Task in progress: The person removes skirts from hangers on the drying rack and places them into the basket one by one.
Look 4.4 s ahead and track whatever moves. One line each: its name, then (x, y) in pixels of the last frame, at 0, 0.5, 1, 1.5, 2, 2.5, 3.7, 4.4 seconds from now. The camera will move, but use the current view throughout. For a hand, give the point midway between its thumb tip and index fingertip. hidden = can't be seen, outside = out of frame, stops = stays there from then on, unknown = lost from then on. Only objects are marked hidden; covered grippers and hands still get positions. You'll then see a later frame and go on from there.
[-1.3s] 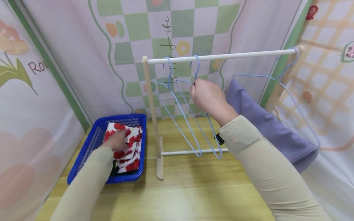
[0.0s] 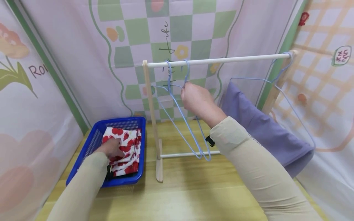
light blue wire hanger: (192, 118) (187, 118) (185, 118) (182, 118) (183, 117) (183, 117) (183, 117) (180, 118)
left hand: (130, 149) (134, 148) (138, 147) (142, 142) (148, 122) (152, 105) (162, 95) (162, 98)

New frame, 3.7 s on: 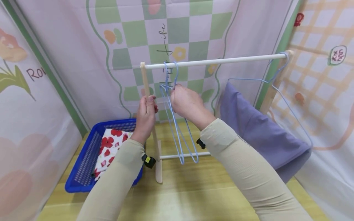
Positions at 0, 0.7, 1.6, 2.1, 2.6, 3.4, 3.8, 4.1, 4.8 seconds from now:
light blue wire hanger: (181, 118) (179, 118) (178, 119) (177, 116) (171, 115) stops
purple skirt: (262, 132) (262, 132) (262, 132) (262, 132) (262, 132) (262, 132) (262, 132) (246, 131) (248, 133)
right hand: (181, 95) (179, 92) (180, 83) (186, 81) (198, 79) (255, 74) (282, 73) (287, 81) (281, 90)

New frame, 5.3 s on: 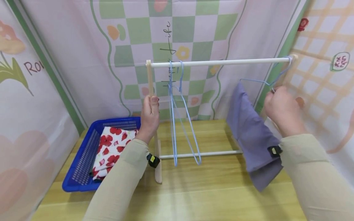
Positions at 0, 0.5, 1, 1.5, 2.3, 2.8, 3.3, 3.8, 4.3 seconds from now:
light blue wire hanger: (272, 98) (263, 99) (255, 99) (247, 99) (234, 100) (230, 100) (222, 100) (214, 101) (208, 101)
purple skirt: (254, 135) (247, 134) (242, 135) (236, 135) (228, 136) (225, 137) (219, 136) (211, 137) (202, 137)
right hand: (281, 92) (274, 91) (265, 91) (256, 91) (244, 91) (239, 91) (232, 92) (224, 94) (218, 95)

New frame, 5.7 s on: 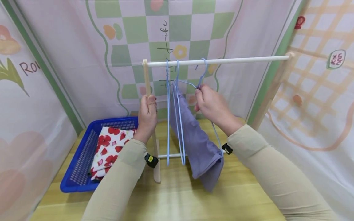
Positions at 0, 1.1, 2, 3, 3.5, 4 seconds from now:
left hand: (161, 98) (160, 96) (154, 113) (181, 137) (188, 141) (189, 143)

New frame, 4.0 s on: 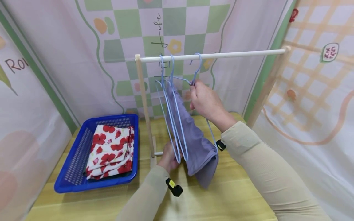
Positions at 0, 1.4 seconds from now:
left hand: (186, 140) (176, 134)

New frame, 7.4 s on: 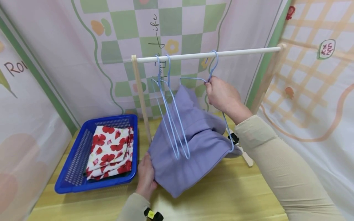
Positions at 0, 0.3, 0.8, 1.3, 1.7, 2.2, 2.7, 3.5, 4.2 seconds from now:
purple skirt: (188, 142) (188, 142) (189, 143) (189, 143) (189, 144) (187, 162) (187, 170) (178, 168) (169, 168)
left hand: (158, 151) (156, 152) (156, 154) (155, 156) (153, 158) (150, 160) (153, 159) (152, 147) (146, 137)
right hand: (214, 86) (214, 86) (216, 86) (218, 86) stops

